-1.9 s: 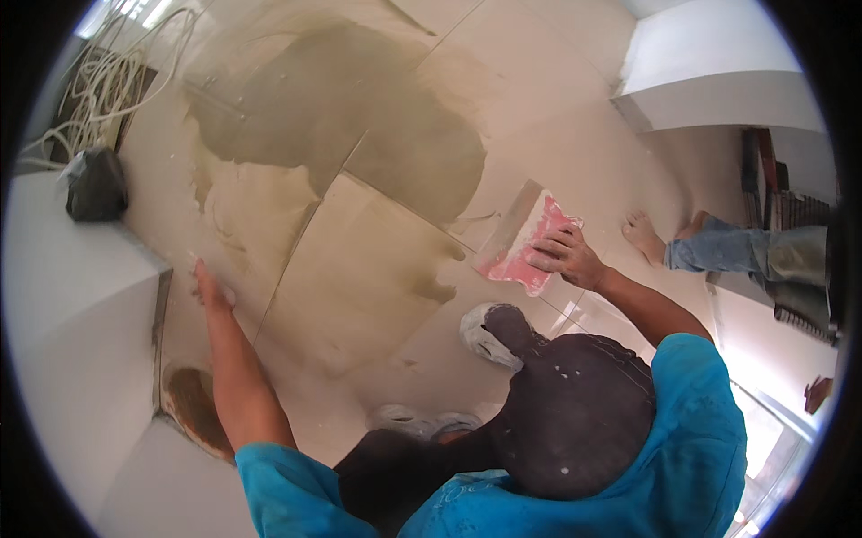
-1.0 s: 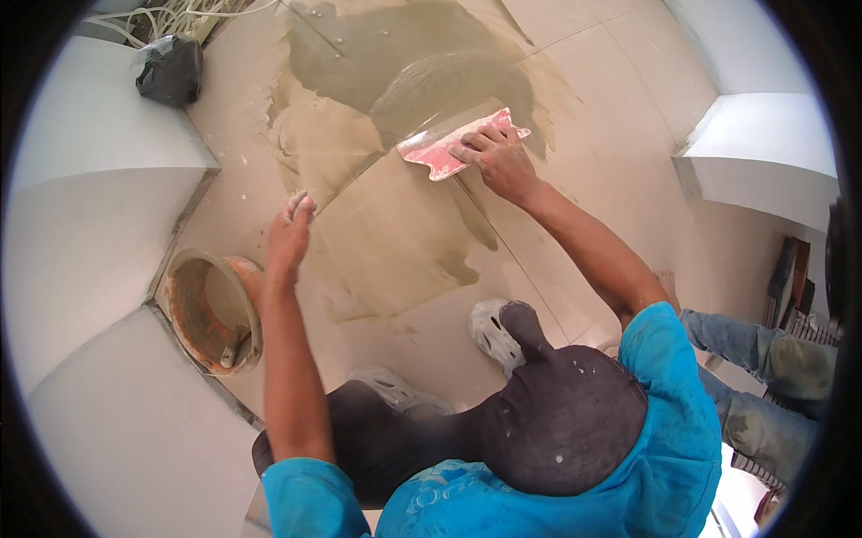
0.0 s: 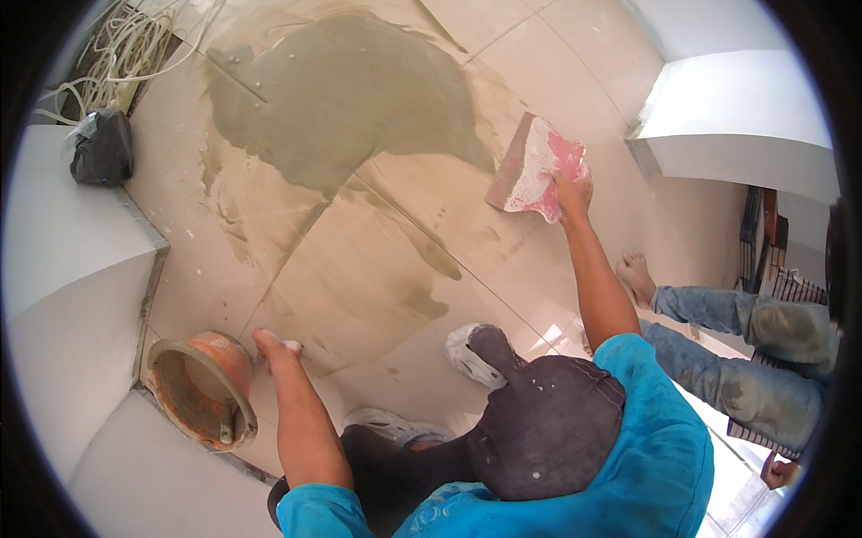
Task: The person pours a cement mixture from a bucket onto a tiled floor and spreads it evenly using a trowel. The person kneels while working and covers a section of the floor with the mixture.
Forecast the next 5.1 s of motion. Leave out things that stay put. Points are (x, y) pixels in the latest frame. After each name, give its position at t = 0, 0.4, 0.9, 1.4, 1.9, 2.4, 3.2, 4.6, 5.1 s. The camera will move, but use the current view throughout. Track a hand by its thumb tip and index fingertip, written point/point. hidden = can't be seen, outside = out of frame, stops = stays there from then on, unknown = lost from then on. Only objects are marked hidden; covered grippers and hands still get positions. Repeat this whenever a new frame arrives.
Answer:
pink plastic scraper trowel: (539, 168) (501, 129) (494, 55) (415, 13) (308, 16) (260, 35) (266, 50) (261, 261) (203, 201)
left hand: (254, 324)/(264, 355) (259, 322)/(272, 322) (264, 326)/(274, 353) (272, 322)/(282, 361) stops
right hand: (553, 169)/(567, 163) (517, 127)/(536, 117) (508, 48)/(526, 31) outside (309, 2)/outside (269, 19)/(270, 14) (261, 24)/(261, 13) (285, 269)/(252, 266) (187, 231)/(182, 214)

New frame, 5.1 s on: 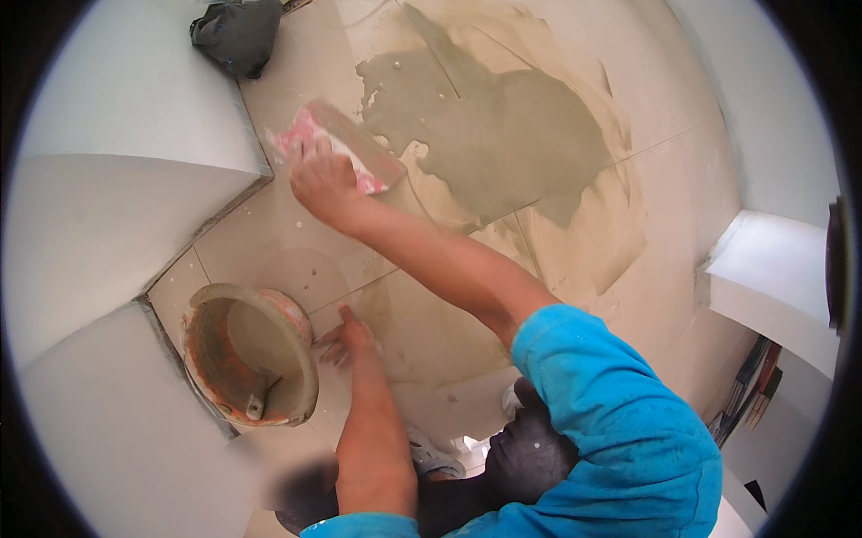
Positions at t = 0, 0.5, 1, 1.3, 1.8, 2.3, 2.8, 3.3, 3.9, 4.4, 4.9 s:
pink plastic scraper trowel: (339, 145) (385, 44) (444, 291) (417, 173) (568, 148) (580, 286) (611, 170) (646, 236) (585, 90) (538, 46) outside
left hand: (339, 304)/(317, 347) (339, 301)/(321, 343) (336, 303)/(319, 345) (332, 303)/(317, 344) (339, 296)/(324, 330) (339, 289)/(328, 306) (377, 200)/(364, 201) (336, 144)/(326, 135) (373, 314)/(366, 297) (471, 480)/(457, 471) (462, 506)/(453, 501)
right hand: (305, 166)/(307, 145) (376, 61)/(383, 47) (447, 322)/(427, 296) (403, 202)/(396, 174) (580, 158)/(581, 140) (588, 300)/(593, 296) (633, 187)/(641, 178) (656, 240)/(671, 234) (601, 88)/(604, 76) (550, 32)/(545, 17) outside

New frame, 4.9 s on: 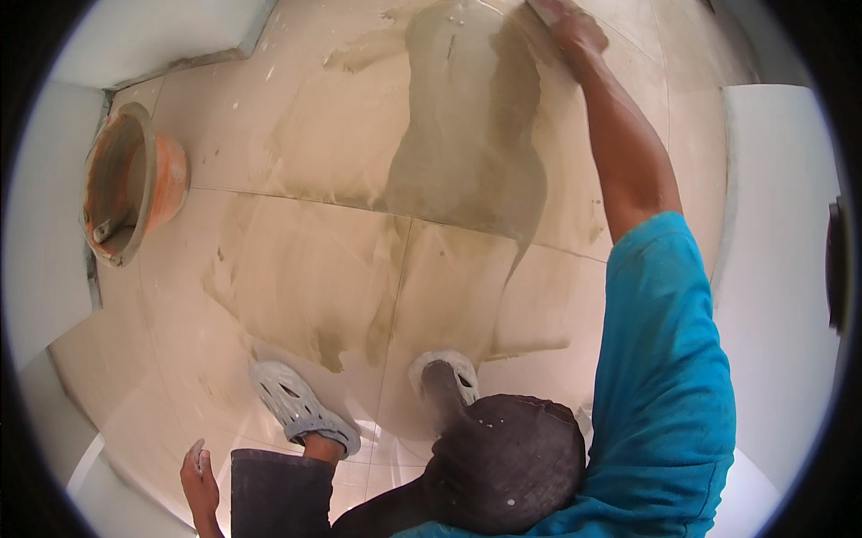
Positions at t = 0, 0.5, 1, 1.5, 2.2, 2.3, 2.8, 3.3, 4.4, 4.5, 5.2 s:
pink plastic scraper trowel: (543, 13) (493, 43) (412, 103) (351, 131) (394, 240) (388, 292) (446, 113) (486, 328) (644, 171) (643, 166) (564, 28)
left hand: (204, 453)/(203, 443) (210, 435)/(210, 426) (206, 431)/(204, 420) (208, 422)/(205, 408) (210, 424)/(207, 411) (210, 420)/(208, 407) (210, 417)/(207, 403) (212, 419)/(209, 406) (191, 429)/(190, 421) (190, 431)/(190, 424) (193, 438)/(197, 431)
right hand: (565, 15)/(567, 5) outside (460, 126)/(444, 109) (359, 117)/(359, 107) (418, 230)/(400, 214) (401, 278)/(386, 266) (466, 101)/(462, 84) (500, 353)/(479, 335) (657, 156)/(664, 160) (653, 152)/(662, 156) (584, 21)/(596, 14)

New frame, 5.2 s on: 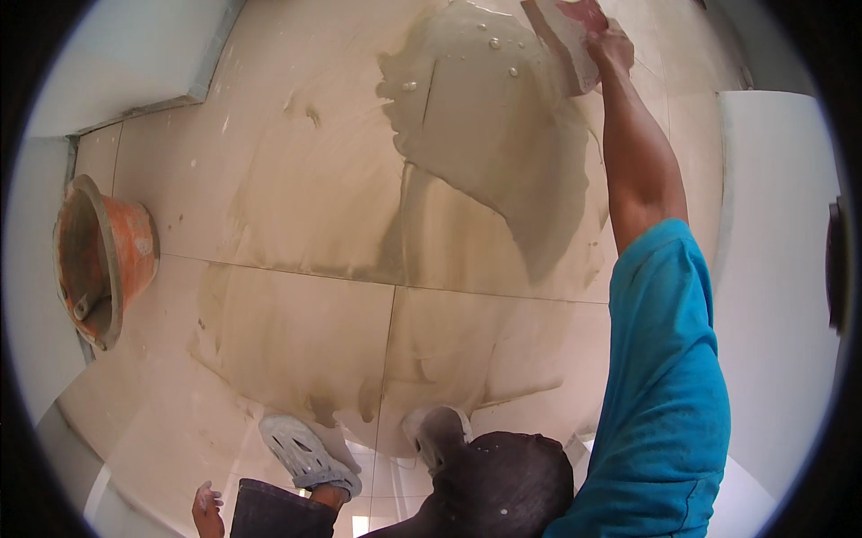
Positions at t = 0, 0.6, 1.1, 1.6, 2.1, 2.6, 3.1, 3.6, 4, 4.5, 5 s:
pink plastic scraper trowel: (566, 38) (517, 27) (493, 48) (631, 166) (558, 107) (536, 92) (513, 88) (492, 79) (607, 289) (552, 214) (578, 126)
left hand: (209, 492)/(210, 483) (204, 485)/(206, 476) (194, 461)/(195, 449) (192, 461)/(191, 450) (193, 455)/(192, 442) (194, 456)/(193, 443) (195, 458)/(194, 446) (192, 454)/(191, 442) (184, 452)/(183, 439) (187, 445)/(185, 430) (191, 457)/(189, 442)
right hand: (589, 31)/(602, 23) outside (539, 31)/(530, 15) (645, 164)/(657, 163) (572, 109)/(592, 96) (544, 95)/(569, 83) (524, 84)/(548, 73) (525, 61)/(531, 55) (621, 291)/(630, 278) (568, 221)/(587, 211) (588, 133)/(607, 121)

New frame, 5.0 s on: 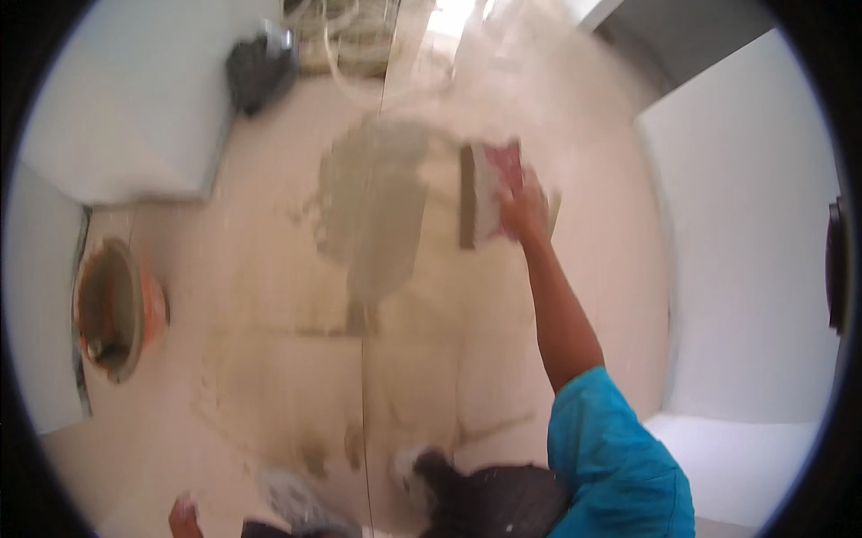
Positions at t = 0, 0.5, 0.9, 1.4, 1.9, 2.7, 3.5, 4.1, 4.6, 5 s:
pink plastic scraper trowel: (490, 192) (452, 115) (400, 110) (348, 133) (341, 201) (301, 275) (411, 432) (313, 287) (311, 204) (270, 230)
left hand: (190, 505)/(188, 494) (198, 508)/(202, 500) (207, 511)/(209, 503) (210, 517)/(211, 509) (211, 516)/(211, 509) (216, 514)/(215, 504) stops
right hand: (498, 196)/(513, 181) (462, 132)/(465, 121) (423, 119)/(417, 107) (373, 131)/(359, 120) (370, 182)/(354, 181) (311, 270)/(313, 259) (430, 444)/(403, 433) (301, 317)/(302, 301) (294, 237)/(300, 221) (235, 250)/(244, 230)

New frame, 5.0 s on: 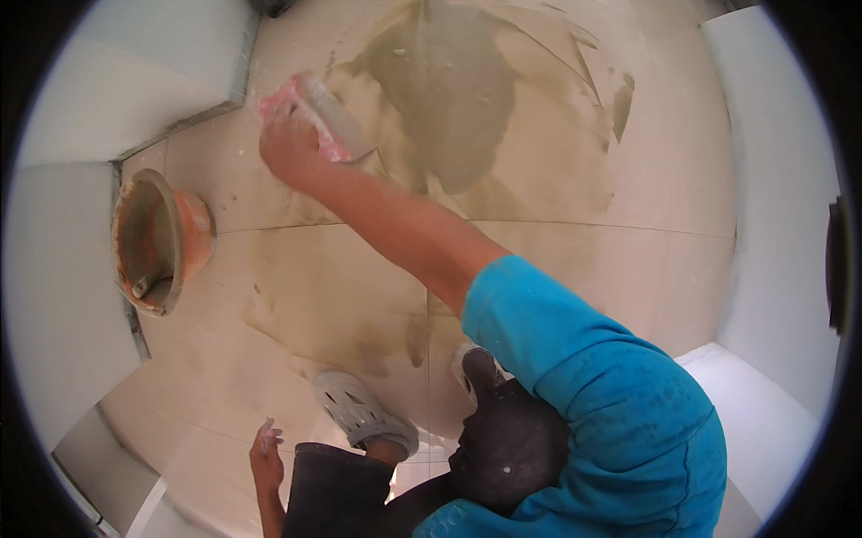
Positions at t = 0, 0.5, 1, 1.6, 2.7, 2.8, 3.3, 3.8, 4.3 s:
pink plastic scraper trowel: (312, 118) (401, 21) (564, 35) (442, 7) (318, 82) (334, 47) (373, 128) (374, 161) (488, 253)
right hand: (275, 145)/(283, 124) (356, 21)/(368, 13) (554, 7)/(565, 12) outside (293, 96)/(281, 73) (312, 60)/(307, 40) (406, 161)/(391, 137) (354, 178)/(356, 169) (511, 262)/(485, 244)

